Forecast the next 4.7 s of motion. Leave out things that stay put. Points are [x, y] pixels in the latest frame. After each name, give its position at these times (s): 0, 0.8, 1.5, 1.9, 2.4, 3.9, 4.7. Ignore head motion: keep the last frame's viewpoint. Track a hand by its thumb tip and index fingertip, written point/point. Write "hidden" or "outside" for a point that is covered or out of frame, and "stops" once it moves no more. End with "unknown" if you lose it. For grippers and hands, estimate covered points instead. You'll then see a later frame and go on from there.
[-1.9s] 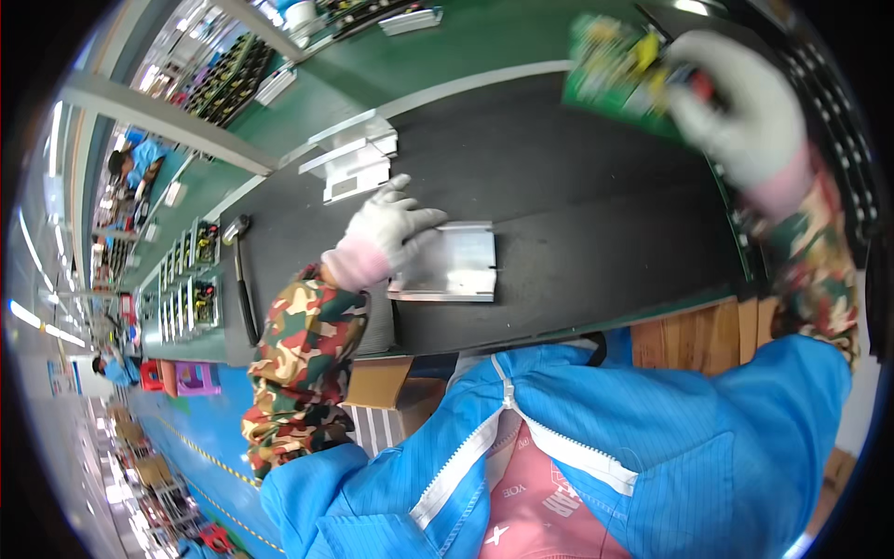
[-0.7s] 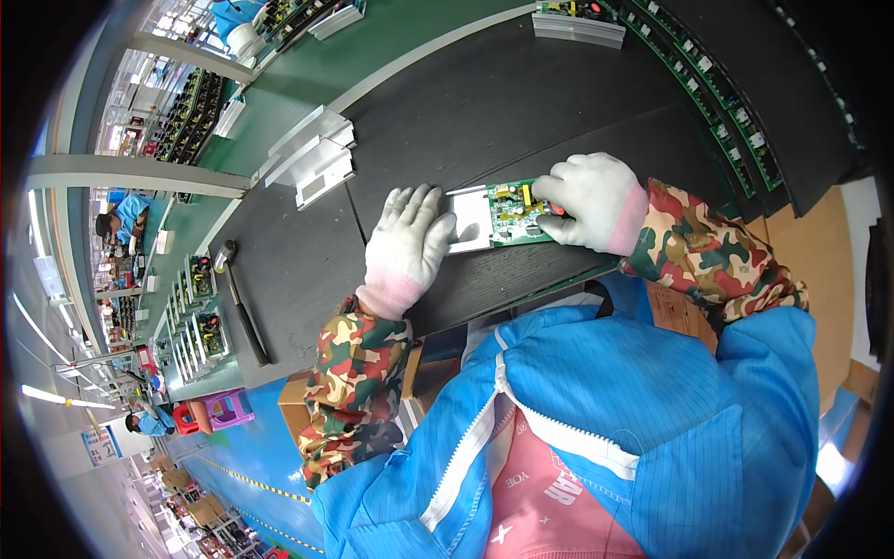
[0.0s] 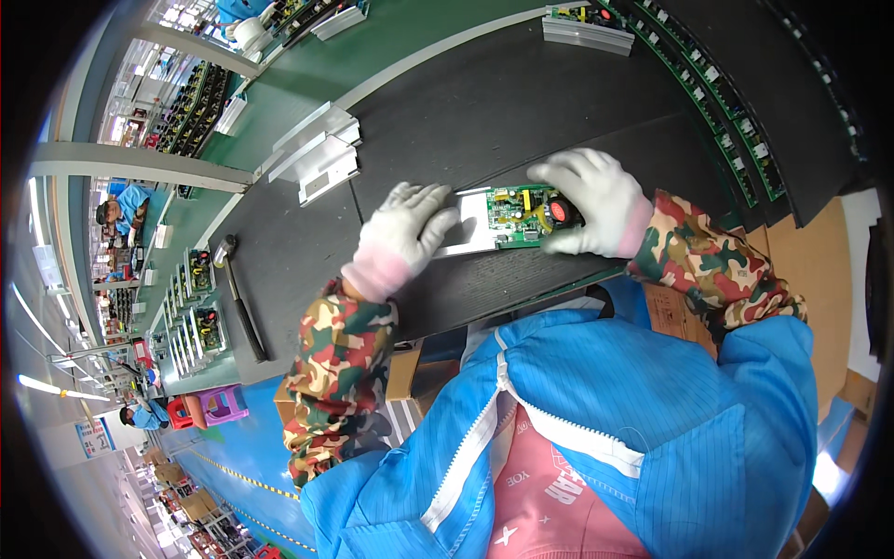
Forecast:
green circuit board: [531, 215] [526, 228] [502, 225] [491, 220] [440, 237] [517, 159] [573, 52]
aluminium housing: [454, 224] [453, 236] [445, 237] [447, 235] [448, 242] [518, 171] [575, 68]
left hand: [449, 217]/[441, 191] [450, 213]/[446, 206] [431, 203]/[425, 173] [341, 229]/[395, 189] [337, 232]/[398, 187] [383, 244]/[336, 193] [309, 218]/[272, 213]
right hand: [551, 239]/[538, 176] [550, 261]/[526, 200] [528, 265]/[506, 197] [507, 190]/[493, 150] [456, 205]/[451, 161] [562, 184]/[543, 151] [855, 206]/[845, 210]

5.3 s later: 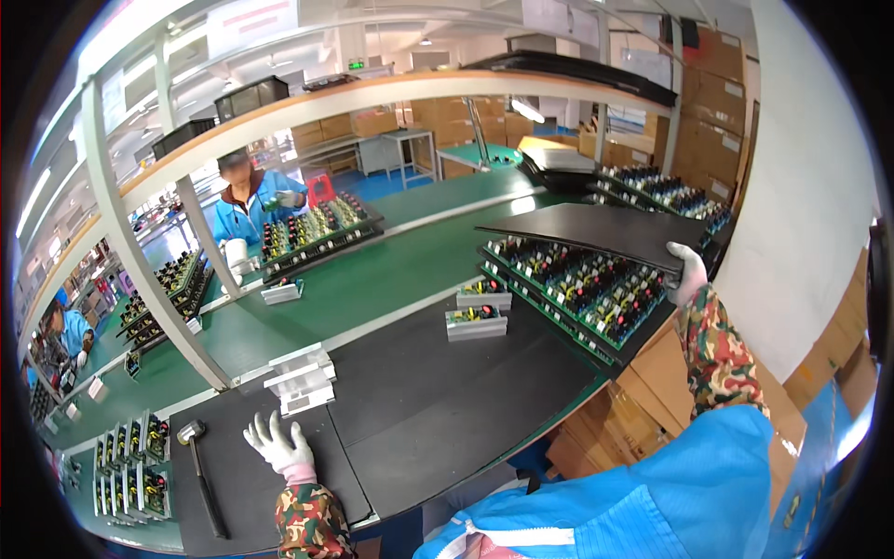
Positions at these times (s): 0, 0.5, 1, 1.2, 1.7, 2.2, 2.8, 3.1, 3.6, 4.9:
black foam sheet: [601, 231] [664, 164] [570, 64] [558, 58] [547, 67] hidden hidden hidden hidden hidden
aluminium housing: [303, 389] [303, 389] [303, 389] [303, 389] [303, 389] [303, 389] [388, 439] [400, 418] [407, 434] [408, 435]
green circuit board: hidden hidden hidden hidden hidden hidden [607, 319] [619, 314] [470, 421] [460, 428]
left hand: [293, 429]/[273, 414] [291, 430]/[274, 418] [292, 436]/[276, 423] [291, 441]/[276, 428] [288, 444]/[272, 430] [302, 393]/[282, 364] [384, 423]/[377, 403] [405, 424]/[390, 404] [404, 430]/[401, 414] [411, 431]/[405, 413]
right hand: [671, 243]/[671, 250] [769, 300]/[753, 288] [608, 45]/[602, 50] [580, 34]/[576, 41] [532, 49]/[549, 38] unknown

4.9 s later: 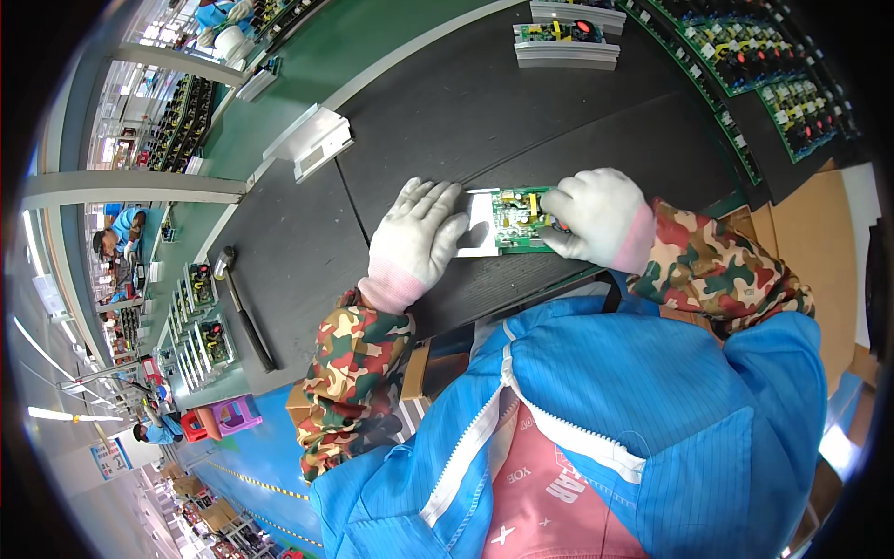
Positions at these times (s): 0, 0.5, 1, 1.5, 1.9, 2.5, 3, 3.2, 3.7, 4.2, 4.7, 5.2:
aluminium housing: [458, 224] [448, 223] [485, 225] [490, 219] [485, 223] [483, 223] [489, 222] [490, 222] [547, 170] [600, 93] stops
green circuit board: [536, 218] [510, 219] [499, 217] [491, 213] [484, 217] [485, 217] [488, 212] [490, 211] [550, 161] [595, 74] stops
aluminium housing: [310, 141] [310, 141] [310, 141] [310, 141] [310, 141] [310, 141] [310, 141] [310, 141] [310, 141] [316, 160] [469, 207] [472, 212]
green circuit board: hidden hidden hidden hidden hidden hidden hidden hidden hidden hidden [782, 105] [560, 204]
left hand: [460, 222]/[455, 188] [396, 207]/[405, 173] [370, 216]/[429, 177] [366, 190]/[439, 182] [384, 202]/[421, 176] [435, 245]/[440, 228] [466, 258]/[456, 237] [479, 261]/[469, 232] [388, 191]/[346, 139] [301, 160]/[283, 144] [459, 207]/[434, 159] [460, 206]/[449, 177]
right hand: [546, 238]/[558, 214] [530, 250]/[521, 182] [518, 197]/[516, 131] [521, 171]/[505, 128] [547, 169]/[521, 131] [515, 198]/[500, 155] [528, 257]/[536, 222] [528, 253]/[530, 228] [585, 187]/[561, 147] [752, 96]/[762, 72] [789, 120]/[796, 116] [578, 213]/[588, 195]

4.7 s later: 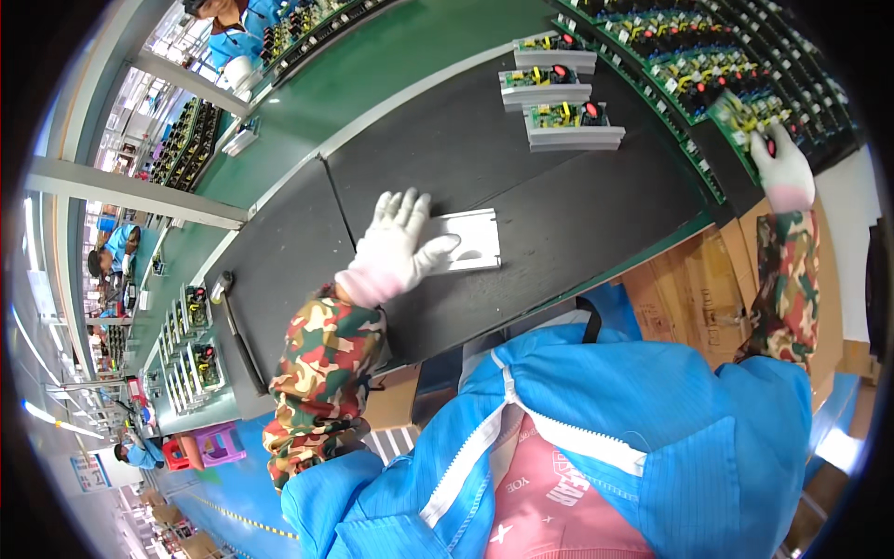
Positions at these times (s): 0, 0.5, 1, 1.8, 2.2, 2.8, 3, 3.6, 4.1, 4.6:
aluminium housing: [454, 242] [457, 245] [456, 247] [467, 252] [458, 249] [478, 253] [483, 255] [483, 247] [505, 253] [461, 222]
green circuit board: [743, 123] [535, 235] [530, 242] [493, 248] [495, 242] [478, 248] [482, 250] [483, 240] [503, 241] [456, 210]
left hand: [445, 240]/[423, 197] [445, 240]/[435, 213] [446, 240]/[436, 214] [462, 240]/[454, 206] [396, 230]/[417, 207] [388, 232]/[430, 206] [400, 245]/[415, 229] [465, 286]/[454, 255] [491, 282]/[493, 256] [332, 211]/[300, 200]
right hand: [750, 136]/[758, 131] [552, 242]/[560, 225] [543, 250]/[552, 231] [501, 267]/[512, 245] [517, 271]/[511, 214] [512, 219]/[504, 170] [542, 216]/[525, 170] [521, 278]/[530, 234] [530, 278]/[537, 257] [499, 225]/[475, 198]

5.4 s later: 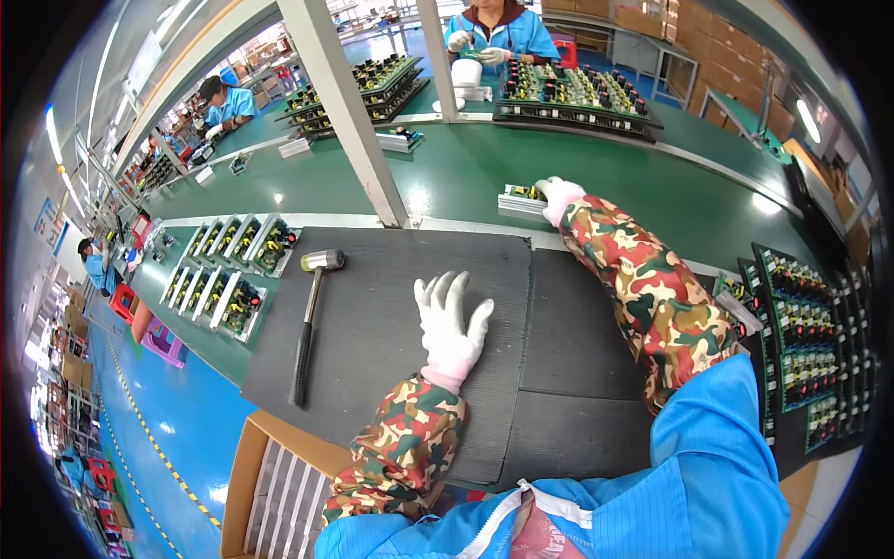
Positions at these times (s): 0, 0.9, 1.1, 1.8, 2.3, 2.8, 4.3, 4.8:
aluminium housing: [525, 201] [534, 145] stops
green circuit board: [527, 193] [536, 135] stops
circuit board in aluminium housing: [738, 303] [744, 302] [745, 302] [723, 251] [693, 180] stops
stack of aluminium housings: hidden hidden hidden hidden hidden hidden [385, 506] [328, 517]
left hand: [489, 306]/[467, 277] [474, 305]/[459, 281] [473, 304]/[461, 282] [466, 309]/[458, 293] [465, 315]/[457, 299] [484, 302]/[475, 285] [420, 513]/[410, 504] [339, 527]/[326, 510]
right hand: [549, 208]/[541, 190] [692, 274]/[683, 240] [745, 321]/[738, 295] [714, 259]/[707, 236] [705, 238]/[709, 225] [668, 323]/[658, 280] [488, 498]/[478, 492] [475, 500]/[465, 493]

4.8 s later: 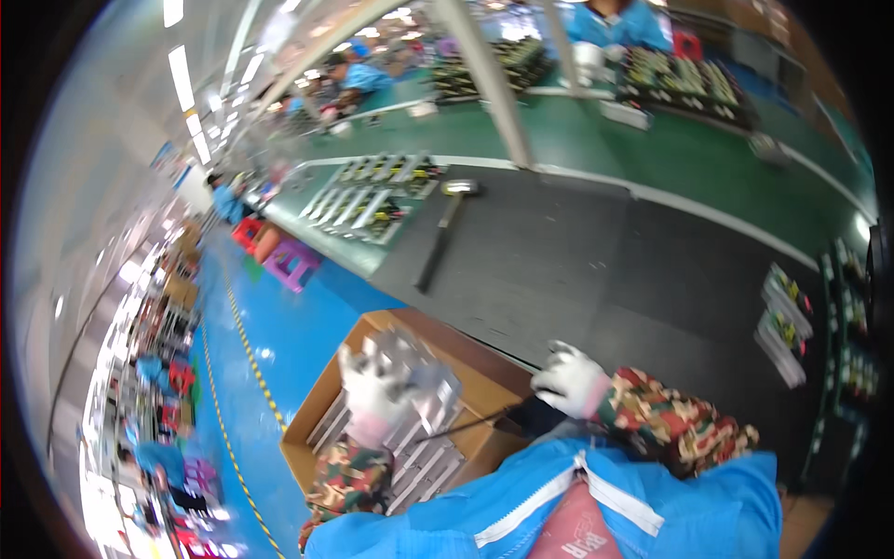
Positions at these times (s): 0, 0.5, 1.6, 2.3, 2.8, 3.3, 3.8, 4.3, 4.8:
stack of aluminium housings: [413, 377] [593, 217] [610, 227] stops
stack of aluminium housings: hidden hidden hidden [429, 427] [432, 407] [398, 397] [484, 216] [536, 202] [513, 214]
left hand: [418, 393]/[414, 373] [584, 225]/[587, 214] [429, 449]/[403, 427] [450, 433]/[426, 404] [446, 403]/[435, 385] [408, 408]/[391, 400] [477, 237]/[472, 216] [532, 218]/[535, 194] [399, 427]/[386, 403]

